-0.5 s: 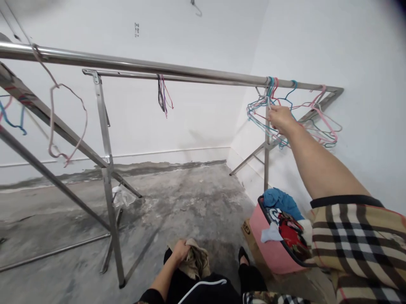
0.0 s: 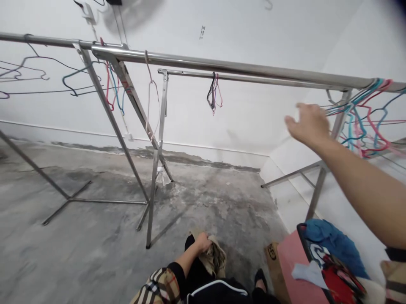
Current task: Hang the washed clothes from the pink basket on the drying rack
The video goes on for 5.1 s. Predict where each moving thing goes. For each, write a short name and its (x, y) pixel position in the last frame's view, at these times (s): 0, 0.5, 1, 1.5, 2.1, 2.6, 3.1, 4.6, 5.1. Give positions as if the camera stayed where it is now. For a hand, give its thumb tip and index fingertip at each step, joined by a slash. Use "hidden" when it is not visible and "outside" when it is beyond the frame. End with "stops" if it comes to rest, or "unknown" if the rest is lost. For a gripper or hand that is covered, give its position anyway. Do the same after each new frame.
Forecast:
khaki shirt: (213, 256) (212, 257) (210, 257) (215, 253) (269, 239) (282, 253) (282, 256) (260, 244) (264, 248)
pale pink hanger: (152, 108) (152, 108) (173, 91) (280, 218) (275, 210) (322, 232) (323, 244) (277, 230) (262, 221)
right hand: (285, 118)/(295, 109) (130, 109)/(147, 107) (172, 112)/(167, 114) (268, 246)/(270, 244) (288, 239)/(293, 240) (328, 244)/(337, 248) (325, 251)/(331, 257) (278, 254)/(278, 253) (307, 264)/(301, 256)

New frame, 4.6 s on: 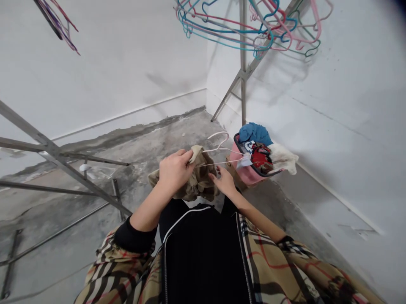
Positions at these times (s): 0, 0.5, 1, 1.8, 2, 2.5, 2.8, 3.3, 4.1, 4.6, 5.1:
khaki shirt: (193, 177) (197, 178) (195, 175) (198, 176) (201, 177) (196, 172) (189, 174) (192, 176) (187, 170) (171, 179) (158, 185)
pale pink hanger: (213, 155) (198, 157) (195, 149) (194, 152) (199, 155) (193, 150) (191, 151) (186, 148) (199, 127) (170, 142) (156, 130)
left hand: (192, 160)/(190, 161) (177, 156)/(175, 151) (167, 153)/(166, 146) (171, 161)/(173, 153) (176, 163)/(178, 157) (172, 158)/(171, 151) (173, 157)/(175, 152) (166, 154)/(168, 147) (132, 145)/(126, 139) (133, 142)/(132, 136) (178, 160)/(179, 154)
right hand: (211, 173)/(213, 171) (230, 166)/(228, 163) (236, 157)/(235, 155) (239, 153)/(239, 146) (244, 149)/(244, 142) (233, 157)/(233, 142) (221, 155)/(215, 155) (228, 157)/(222, 156) (245, 140)/(238, 135) (222, 153)/(216, 149) (198, 152)/(194, 145)

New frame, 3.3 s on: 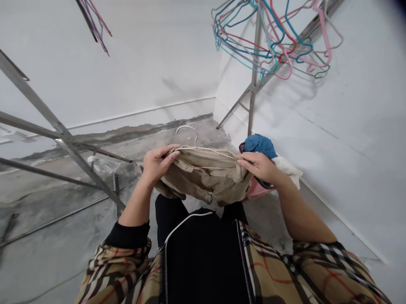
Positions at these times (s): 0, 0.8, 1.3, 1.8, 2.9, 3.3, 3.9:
khaki shirt: (203, 176) (211, 166) (201, 170) (192, 172) outside (58, 157) (58, 157)
pale pink hanger: (198, 149) (213, 131) (185, 141) (174, 129) hidden hidden hidden
left hand: (178, 152)/(180, 147) (149, 140)/(143, 134) (154, 137)/(152, 132) (192, 158)/(192, 153) outside (171, 143)/(166, 134) (229, 174)/(232, 173)
right hand: (237, 162)/(231, 161) (255, 147)/(249, 142) (233, 157)/(227, 153) (210, 153)/(207, 147) (214, 186)/(213, 175) (226, 188)/(225, 178) (260, 174)/(258, 172)

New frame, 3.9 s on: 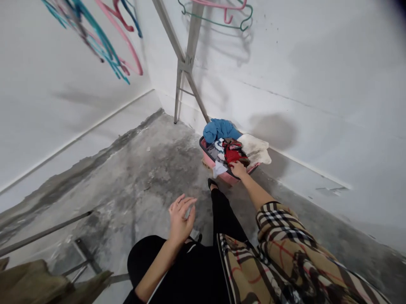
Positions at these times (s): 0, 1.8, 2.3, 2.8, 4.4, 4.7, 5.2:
red and black patterned garment: (235, 155) (191, 211) (140, 207) (144, 235) (147, 279) outside outside
left hand: (193, 207)/(196, 201) (98, 233)/(113, 220) (23, 250)/(41, 231) (127, 236)/(117, 210) (98, 239)/(125, 230) (153, 244)/(150, 234) (153, 256)/(152, 242)

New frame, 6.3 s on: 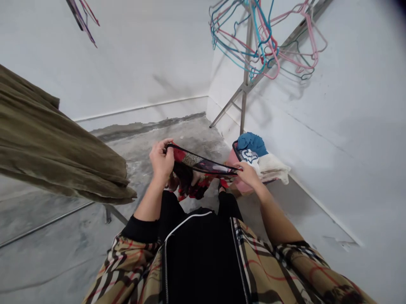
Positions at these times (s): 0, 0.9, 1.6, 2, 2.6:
red and black patterned garment: (198, 171) (185, 182) (174, 183) (179, 184) (171, 177)
light grey hanger: hidden (229, 9) outside outside (222, 149)
left hand: (170, 149)/(173, 142) (186, 151)/(181, 155) (177, 154)/(173, 158) (175, 153)/(171, 157) (164, 144)/(163, 147)
right hand: (239, 171)/(232, 166) (246, 68)/(245, 59) (246, 29)/(238, 36) (250, 25)/(241, 30) (270, 171)/(265, 170)

